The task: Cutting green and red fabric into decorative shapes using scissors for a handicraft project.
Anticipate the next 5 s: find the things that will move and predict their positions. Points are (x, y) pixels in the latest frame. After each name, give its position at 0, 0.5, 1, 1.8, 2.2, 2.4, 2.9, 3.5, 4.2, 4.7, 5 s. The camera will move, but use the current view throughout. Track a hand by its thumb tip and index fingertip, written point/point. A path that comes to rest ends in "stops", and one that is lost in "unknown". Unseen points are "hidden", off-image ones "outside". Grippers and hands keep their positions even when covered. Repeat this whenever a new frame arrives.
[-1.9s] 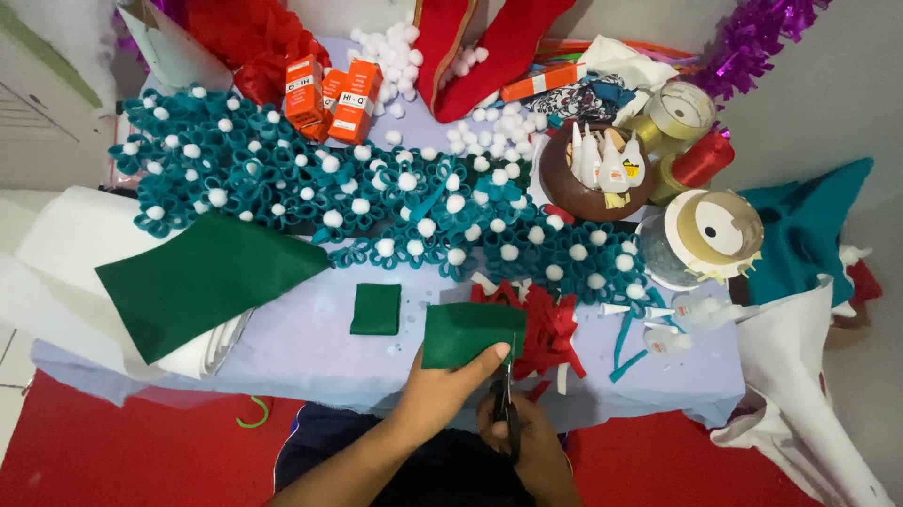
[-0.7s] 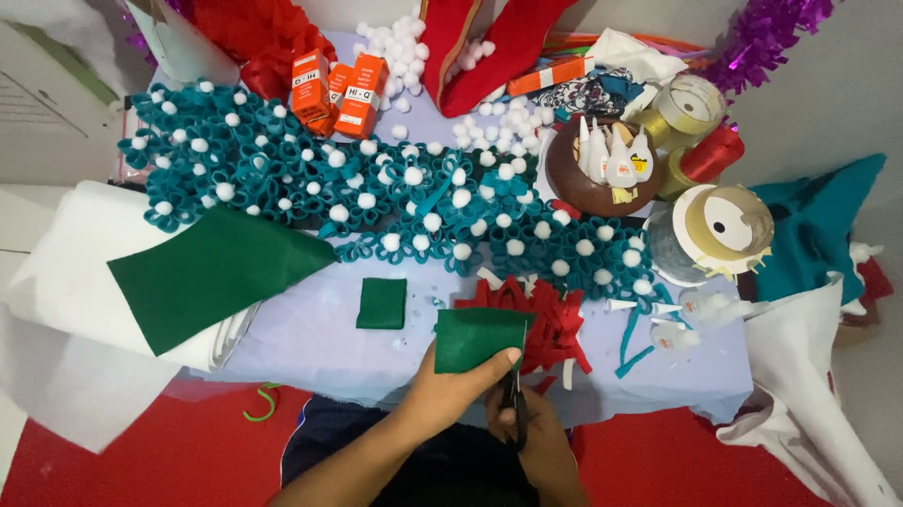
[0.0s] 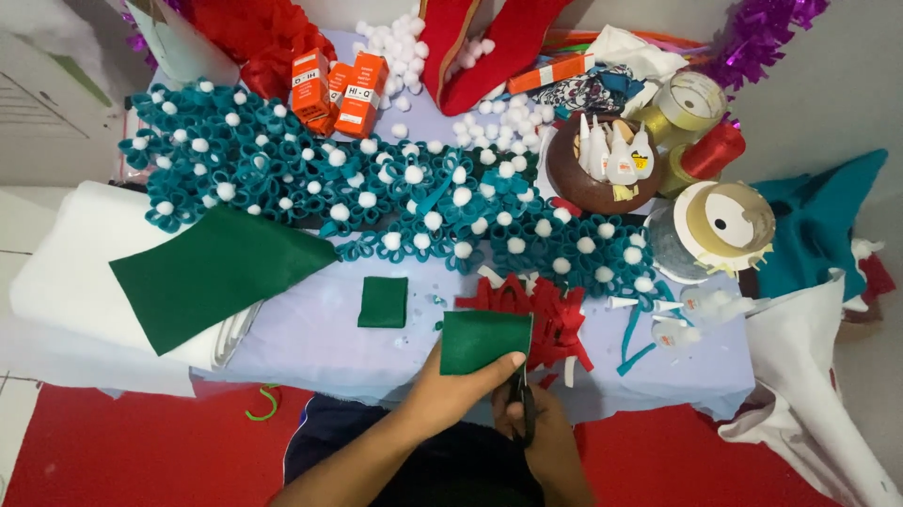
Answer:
folded green felt piece: (485, 341) (482, 302) (472, 310) (473, 299) (473, 303) (478, 307) (482, 312) (483, 312) (489, 321) stops
black-handled scissors: (522, 389) (520, 380) (557, 354) (506, 385) (502, 388) (513, 385) (510, 388) (513, 385) (516, 383) stops
left hand: (517, 354)/(512, 354) (500, 327)/(487, 345) (487, 334)/(487, 333) (494, 321)/(473, 285) (493, 323)/(475, 288) (493, 325)/(477, 290) (496, 328)/(483, 291) (498, 329)/(484, 293) (503, 337)/(492, 300) stops
right hand: (514, 399)/(499, 415) (531, 392)/(479, 407) (587, 370)/(532, 404) (483, 410)/(478, 419) (482, 408)/(477, 416) (492, 403)/(487, 412) (498, 407)/(484, 417) (501, 406)/(491, 417) (501, 403)/(491, 411) (504, 397)/(495, 413) (506, 397)/(494, 413)

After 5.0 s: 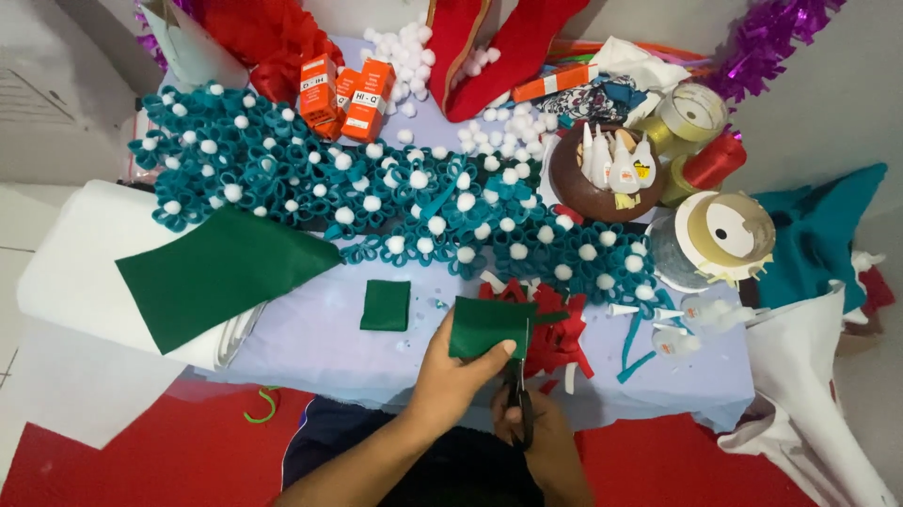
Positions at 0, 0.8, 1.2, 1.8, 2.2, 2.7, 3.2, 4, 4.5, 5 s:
folded green felt piece: (491, 327) (492, 334) (492, 330) (489, 330) (484, 322) (487, 327) (486, 323) (479, 307) (497, 312) (492, 306)
black-handled scissors: (519, 384) (526, 378) (527, 379) (529, 375) (526, 366) (529, 370) (535, 367) (548, 360) (602, 351) (543, 388)
left hand: (508, 342)/(497, 311) (510, 348)/(498, 310) (508, 348)/(498, 310) (504, 349)/(495, 309) (498, 340)/(489, 304) (503, 345)/(495, 311) (498, 343)/(489, 304) (490, 327)/(487, 298) (505, 326)/(519, 313) (501, 320)/(495, 291)
right hand: (507, 402)/(496, 418) (524, 404)/(503, 410) (523, 405)/(502, 415) (529, 403)/(506, 416) (541, 388)/(505, 399) (537, 393)/(505, 410) (543, 390)/(512, 411) (580, 369)/(519, 402) (647, 366)/(598, 408) (540, 413)/(498, 395)

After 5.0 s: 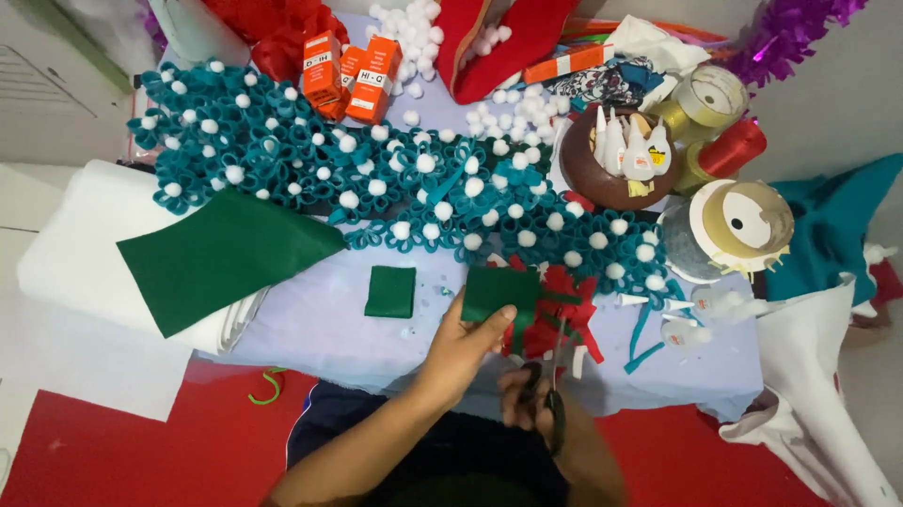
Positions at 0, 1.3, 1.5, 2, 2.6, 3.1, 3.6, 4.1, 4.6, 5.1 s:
folded green felt piece: (499, 296) (498, 305) (498, 305) (500, 305) (505, 311) (506, 313) (507, 318) (511, 322) (501, 301) (486, 293)
black-handled scissors: (550, 380) (515, 384) (516, 384) (517, 379) (521, 376) (522, 376) (530, 373) (534, 371) (543, 348) (557, 351)
left hand: (509, 311)/(502, 281) (508, 323)/(503, 296) (508, 324)/(502, 298) (509, 322)/(501, 297) (516, 328)/(511, 300) (517, 332)/(513, 304) (518, 338)/(518, 318) (523, 343)/(522, 319) (499, 318)/(504, 298) (484, 310)/(472, 266)
right hand: (548, 406)/(504, 386) (502, 407)/(489, 414) (504, 407)/(489, 412) (499, 400)/(495, 413) (506, 402)/(492, 402) (502, 395)/(501, 404) (514, 393)/(503, 398) (519, 395)/(508, 400) (559, 361)/(509, 381) (583, 367)/(522, 389)

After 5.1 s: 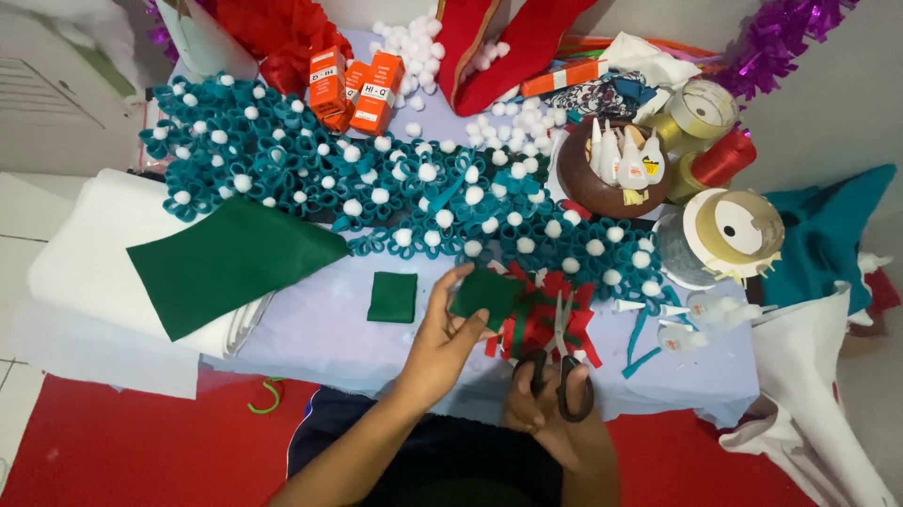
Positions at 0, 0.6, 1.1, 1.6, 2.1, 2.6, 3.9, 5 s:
folded green felt piece: (487, 297) (489, 297) (498, 306) (509, 320) (511, 324) (511, 324) (513, 327) (502, 326)
black-handled scissors: (556, 353) (523, 352) (542, 383) (525, 405) (528, 403) (531, 402) (528, 397) (570, 442)
left hand: (485, 314)/(473, 271) (488, 311)/(480, 271) (494, 318)/(509, 304) (508, 341)/(515, 312) (512, 349)/(517, 318) (512, 347)/(516, 317) (515, 352)/(521, 318) (501, 345)/(507, 315)
right hand: (581, 369)/(522, 391) (547, 353)/(497, 392) (558, 405)/(508, 413) (506, 423)/(494, 425) (522, 434)/(501, 431) (525, 434)/(505, 433) (511, 416)/(500, 429) (580, 464)/(519, 480)

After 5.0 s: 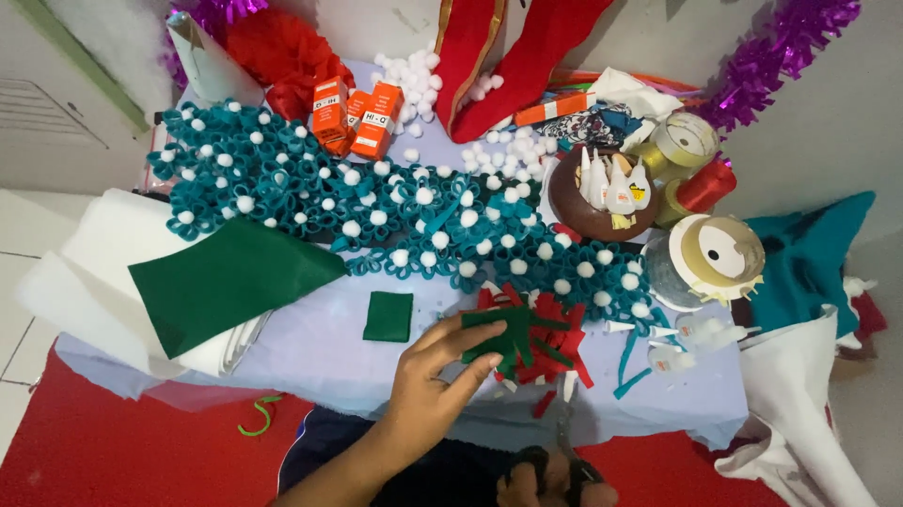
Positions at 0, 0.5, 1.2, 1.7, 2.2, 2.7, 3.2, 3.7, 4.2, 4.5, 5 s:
folded green felt piece: (495, 338) (502, 347) (511, 363) (510, 366) (511, 365) (509, 359) (510, 360) (511, 364) (508, 347) (500, 329) (505, 330)
black-handled scissors: (562, 453) (528, 423) (530, 412) (528, 414) (529, 411) (524, 416) (525, 412) (530, 406) (529, 376) (527, 385) (513, 408)
left hand: (494, 357)/(500, 327) (503, 368)/(511, 336) (516, 386)/(526, 350) (512, 388)/(523, 350) (515, 388)/(522, 349) (509, 380)/(515, 342) (512, 380)/(517, 342) (514, 385)/(523, 347) (510, 365)/(520, 340) (495, 341)/(503, 312) (502, 353)/(506, 314)
right hand: (572, 475)/(512, 492) (532, 450)/(493, 458) (520, 433)/(502, 436) (530, 440)/(499, 436) (526, 432)/(501, 438) (522, 441)/(488, 439) (524, 436)/(498, 448) (529, 431)/(502, 436) (529, 390)/(505, 416) (548, 398)/(494, 416) (499, 433)/(485, 438)

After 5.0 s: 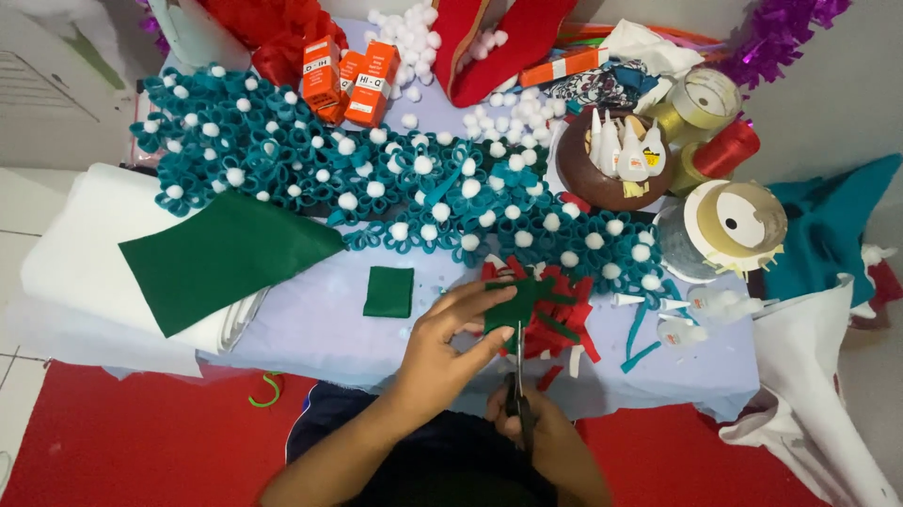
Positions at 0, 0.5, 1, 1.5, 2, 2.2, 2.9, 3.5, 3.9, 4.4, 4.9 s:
folded green felt piece: (509, 308) (509, 310) (512, 309) (511, 305) (515, 319) (514, 321) (516, 333) (515, 334) (518, 339) (516, 320) (514, 306)
black-handled scissors: (518, 386) (520, 390) (523, 387) (522, 384) (526, 386) (526, 387) (529, 385) (528, 381) (533, 382) (534, 366) (516, 392)
left hand: (506, 332)/(510, 292) (504, 335)/(509, 293) (507, 334)/(512, 291) (507, 332)/(510, 289) (509, 347)/(516, 301) (510, 349)/(516, 305) (515, 362)/(524, 314) (515, 361)/(525, 314) (517, 366)/(530, 319) (513, 345)/(518, 306) (501, 334)/(510, 295)
right hand: (504, 412)/(489, 416) (507, 412)/(492, 422) (511, 409)/(497, 424) (509, 405)/(499, 425) (518, 409)/(498, 426) (511, 408)/(498, 422) (520, 406)/(501, 417) (518, 402)/(501, 419) (522, 405)/(505, 415) (531, 381)/(506, 407) (498, 411)/(490, 422)

